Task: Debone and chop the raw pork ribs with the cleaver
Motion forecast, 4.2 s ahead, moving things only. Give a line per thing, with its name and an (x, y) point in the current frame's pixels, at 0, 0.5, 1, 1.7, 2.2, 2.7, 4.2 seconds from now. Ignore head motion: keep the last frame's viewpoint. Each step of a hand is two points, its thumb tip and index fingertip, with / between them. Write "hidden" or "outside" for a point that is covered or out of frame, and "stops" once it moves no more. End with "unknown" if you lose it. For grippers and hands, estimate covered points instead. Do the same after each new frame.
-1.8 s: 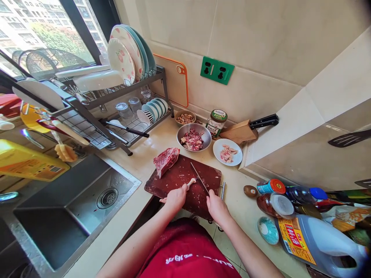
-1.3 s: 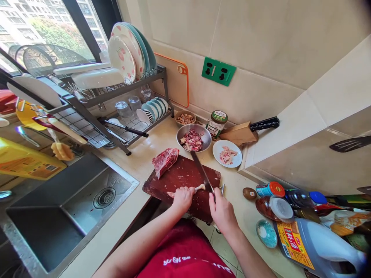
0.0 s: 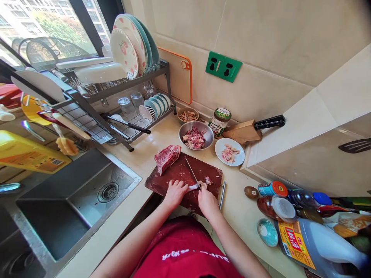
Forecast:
steel cleaver with black handle: (194, 173) (203, 179) (195, 177) (213, 188) (196, 170) (202, 175) (213, 192)
pale strip of pork: (191, 187) (194, 188) (192, 189) (188, 189) (193, 188) (187, 185) (202, 178)
left hand: (188, 191)/(187, 190) (188, 191)/(187, 190) (189, 191)/(188, 192) (182, 194)/(182, 194) (187, 193)/(186, 195) (187, 186)/(185, 187) (204, 190)/(202, 171)
right hand: (201, 193)/(201, 191) (210, 196)/(209, 198) (202, 193)/(202, 194) (218, 208)/(215, 212) (203, 196)/(202, 195) (210, 192)/(209, 193) (217, 204)/(218, 209)

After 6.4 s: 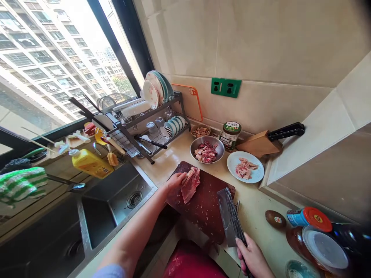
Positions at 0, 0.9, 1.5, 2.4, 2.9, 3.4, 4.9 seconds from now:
steel cleaver with black handle: (230, 219) (227, 220) (216, 202) (188, 179) (199, 81) (190, 175) (189, 162)
large slab of raw pork ribs: (190, 184) (202, 181) (188, 187) (184, 183) (186, 183) (187, 184) (192, 184)
left hand: (189, 176)/(188, 178) (199, 175)/(199, 175) (178, 199)/(185, 188) (184, 185)/(179, 184) (184, 185)/(179, 184) (187, 180)/(181, 178) (188, 180)/(184, 177)
right hand: (233, 237)/(236, 243) (225, 239)/(228, 245) (218, 224)/(218, 223) (196, 195)/(195, 191) (186, 170)/(187, 156) (197, 187)/(198, 185) (196, 187)/(200, 181)

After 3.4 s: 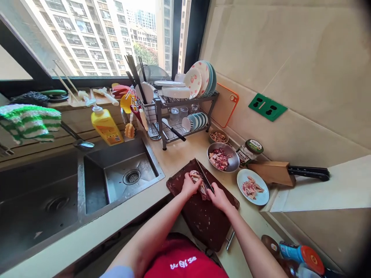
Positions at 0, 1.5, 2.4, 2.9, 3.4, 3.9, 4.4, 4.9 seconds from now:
steel cleaver with black handle: (205, 177) (214, 165) (223, 152) (211, 174) (208, 191) (211, 199) (232, 217) (232, 224)
large slab of raw pork ribs: (199, 184) (202, 186) (203, 189) (201, 191) (198, 191) (195, 189) (187, 181) (183, 181)
left hand: (200, 180)/(193, 176) (200, 181)/(195, 176) (202, 181)/(197, 178) (199, 184)/(195, 181) (197, 188)/(193, 183) (193, 186)/(190, 181) (196, 181)/(205, 176) (208, 193)/(206, 197)
right hand: (209, 191)/(210, 189) (218, 193)/(219, 188) (224, 189)/(226, 183) (215, 191)/(214, 195) (212, 209)/(211, 212) (212, 223)/(212, 227) (234, 251)/(232, 257) (234, 260)/(228, 267)

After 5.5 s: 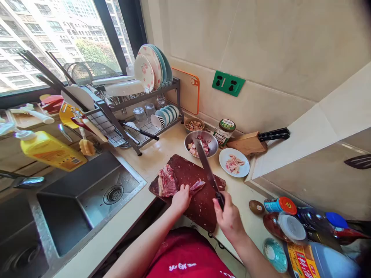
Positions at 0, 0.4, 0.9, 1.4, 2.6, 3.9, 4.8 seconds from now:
steel cleaver with black handle: (206, 165) (201, 183) (203, 162) (206, 188) (188, 181) (204, 206) (213, 183)
narrow red strip of pork rib: (196, 187) (192, 183) (196, 183) (195, 182) (195, 184) (201, 182) (200, 166)
left hand: (189, 195)/(188, 190) (185, 191)/(186, 189) (189, 189)/(189, 188) (192, 187)/(190, 186) (184, 189)/(185, 190) (187, 203)/(186, 201) (202, 170)/(200, 165)
right hand: (213, 200)/(213, 194) (211, 204)/(212, 205) (208, 195)/(209, 194) (214, 207)/(215, 209) (195, 198)/(197, 201) (216, 227)/(216, 227) (219, 203)/(221, 212)

